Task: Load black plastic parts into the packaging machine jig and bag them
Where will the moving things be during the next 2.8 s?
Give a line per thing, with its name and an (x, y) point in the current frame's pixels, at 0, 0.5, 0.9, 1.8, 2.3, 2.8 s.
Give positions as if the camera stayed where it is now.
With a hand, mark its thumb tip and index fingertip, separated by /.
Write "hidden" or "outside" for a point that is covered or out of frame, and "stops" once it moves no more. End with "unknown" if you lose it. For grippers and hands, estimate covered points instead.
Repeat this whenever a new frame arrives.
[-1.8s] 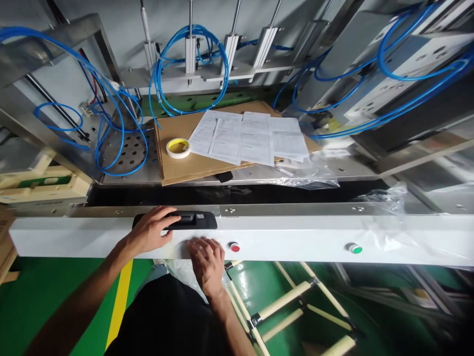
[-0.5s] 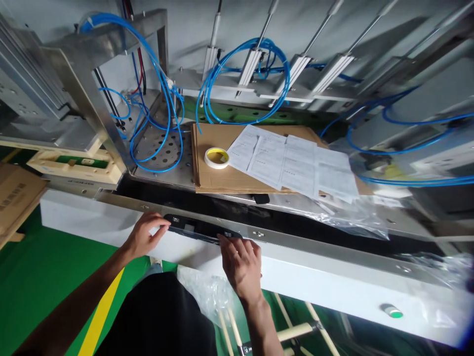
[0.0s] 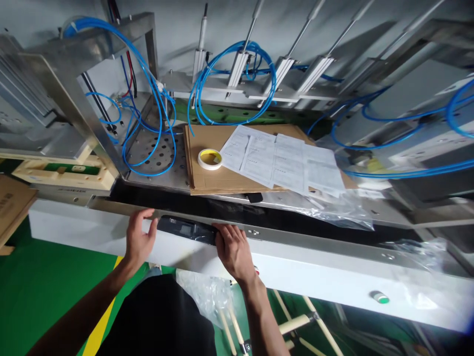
black plastic switch panel: (190, 230) (200, 241) (199, 245) (196, 234) stops
clear plastic bag: (191, 227) (200, 231) (198, 233) (198, 228) (202, 230) (200, 233)
left hand: (158, 220)/(157, 213) (188, 247)/(195, 229) (186, 251)/(194, 233) (185, 236)/(192, 229) (184, 237)/(190, 229) (181, 243)/(191, 230)
right hand: (218, 232)/(211, 223) (222, 236)/(217, 229) (205, 252)/(198, 237) (200, 239)/(201, 220) (191, 240)/(196, 221) (185, 249)/(196, 222)

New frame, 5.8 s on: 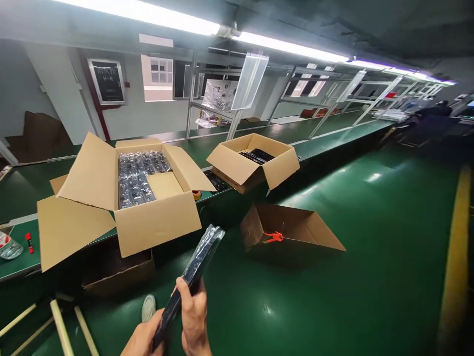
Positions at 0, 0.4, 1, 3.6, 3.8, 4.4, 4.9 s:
black plastic switch panel: (185, 289) (181, 203) (163, 183) hidden hidden hidden hidden
clear plastic bag: (191, 277) (183, 197) (163, 183) hidden hidden hidden hidden
left hand: (168, 337)/(174, 312) (167, 236)/(167, 219) (153, 202)/(151, 200) (285, 181)/(283, 172) (277, 179)/(279, 173) stops
right hand: (180, 275)/(181, 276) (170, 193)/(179, 197) (155, 182)/(165, 182) (293, 207)/(286, 206) (298, 183)/(293, 181) (268, 167)/(265, 166) (267, 168)/(266, 168)

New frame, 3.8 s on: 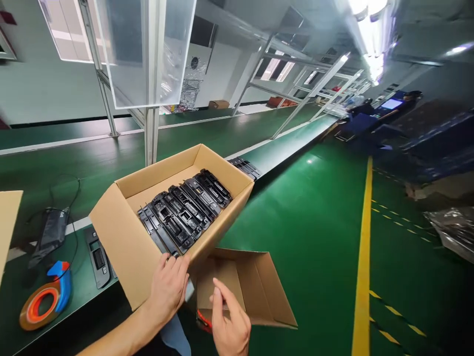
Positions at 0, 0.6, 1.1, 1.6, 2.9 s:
black plastic switch panel: hidden (187, 203) (190, 206) (184, 209) (157, 349)
left hand: (183, 268)/(191, 252) (187, 270)/(193, 260) (187, 269)/(192, 257) (195, 264)/(184, 244) outside/(128, 345)
right hand: (217, 291)/(212, 278) (192, 208)/(191, 201) (191, 209)/(192, 205) (199, 214)/(191, 206) (170, 299)/(170, 320)

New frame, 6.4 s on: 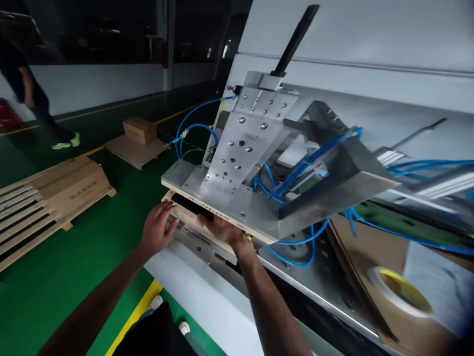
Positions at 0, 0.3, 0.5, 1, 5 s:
left hand: (176, 219)/(177, 207) (182, 214)/(183, 201) (181, 215)/(181, 202) (178, 215)/(179, 201) outside

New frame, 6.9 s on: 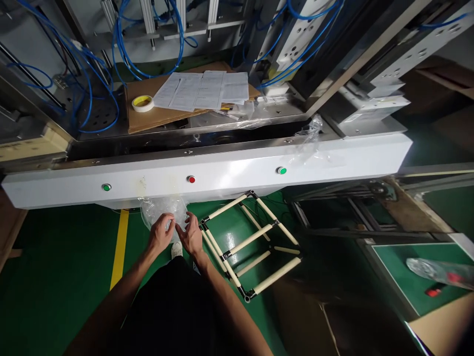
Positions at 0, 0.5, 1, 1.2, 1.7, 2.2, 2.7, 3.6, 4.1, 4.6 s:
clear plastic bag: (170, 218) (172, 219) (193, 224) (204, 222) (196, 242) (199, 240) (193, 222) (214, 242) (212, 245) (279, 226)
left hand: (173, 218)/(175, 219) (156, 215)/(157, 217) (168, 250)/(173, 254) (166, 249)/(170, 253) (184, 216)/(178, 209) (173, 212)/(165, 212) (185, 216)/(189, 219) (174, 237)/(174, 246) (186, 232)/(183, 211) (111, 201)/(119, 205)
right hand: (178, 222)/(184, 213) (183, 225)/(185, 219) (216, 203)/(206, 200) (236, 200)/(225, 199) (222, 220)/(207, 225) (232, 215)/(216, 220) (197, 244)/(186, 219) (237, 205)/(235, 215) (231, 216)/(226, 223) (297, 205)/(284, 213)

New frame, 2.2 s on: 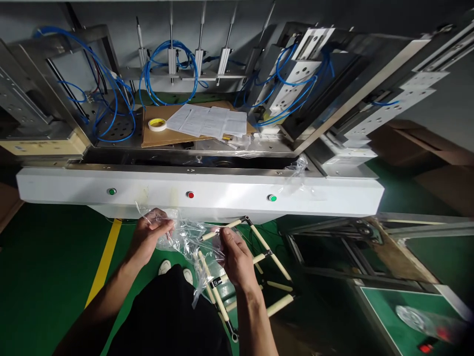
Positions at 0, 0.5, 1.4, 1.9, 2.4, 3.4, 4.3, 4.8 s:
clear plastic bag: (193, 247) (189, 230) (205, 251) (203, 253) (263, 244) (205, 255) (191, 238) (204, 237)
left hand: (174, 218)/(165, 218) (184, 222)/(185, 227) (171, 241)/(169, 251) (181, 239)/(181, 220) (120, 201)/(125, 207) (181, 223)/(183, 227) (150, 224)/(149, 223) (164, 233)/(159, 223)
right hand: (223, 227)/(209, 232) (190, 251)/(183, 226) (228, 220)/(226, 231) (222, 227)/(217, 235) (278, 227)/(268, 234) (216, 231)/(216, 236) (223, 208)/(221, 225) (224, 214)/(222, 237)

